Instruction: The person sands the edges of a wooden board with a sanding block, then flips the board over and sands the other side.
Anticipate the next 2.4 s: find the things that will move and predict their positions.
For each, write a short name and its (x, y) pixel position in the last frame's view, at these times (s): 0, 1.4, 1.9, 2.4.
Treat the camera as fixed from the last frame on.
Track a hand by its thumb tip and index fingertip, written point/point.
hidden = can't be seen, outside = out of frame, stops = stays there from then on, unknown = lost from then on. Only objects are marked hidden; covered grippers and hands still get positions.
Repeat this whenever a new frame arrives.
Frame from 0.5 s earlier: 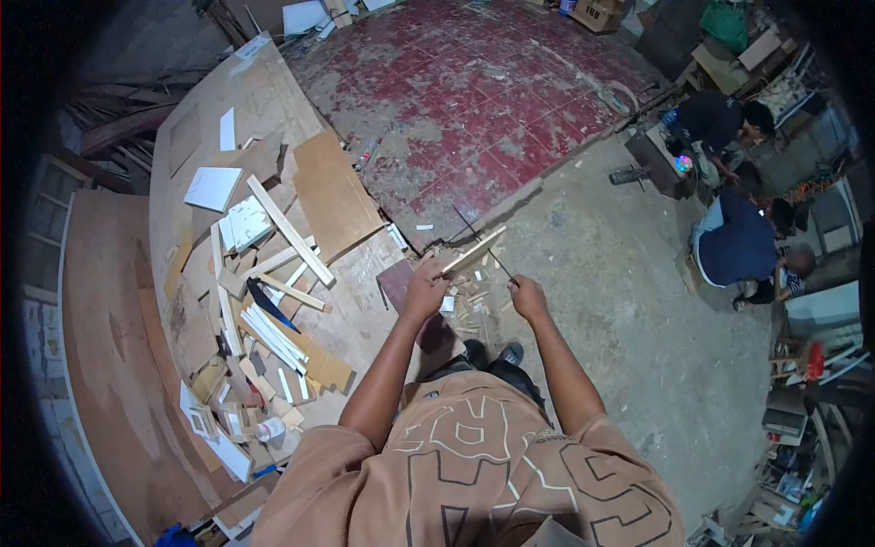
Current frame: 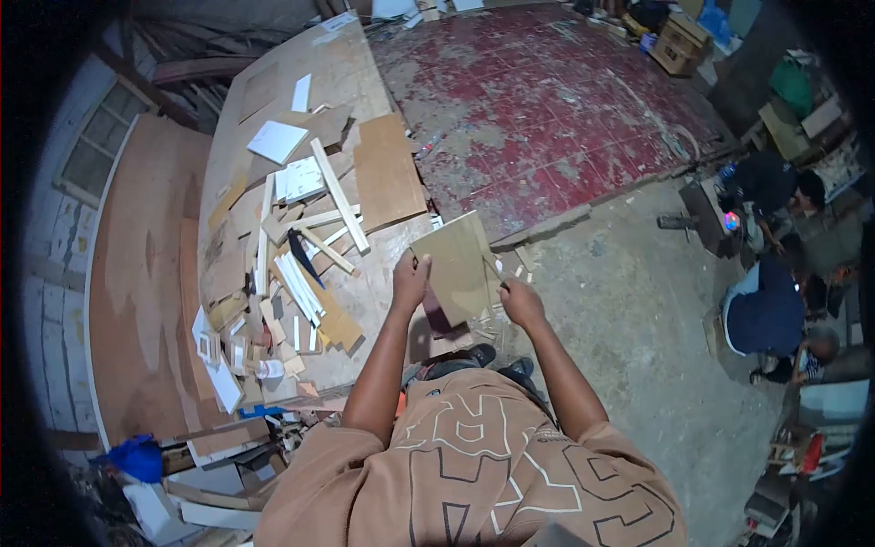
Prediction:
light plywood board: (455, 267) (444, 297) stops
thin dark saw blade: (494, 271) (462, 284) stops
left hand: (431, 258)/(430, 253) (419, 275)/(408, 268) (433, 269)/(414, 246) (449, 263)/(439, 240)
right hand: (501, 288)/(506, 287) (467, 307)/(472, 305) stops

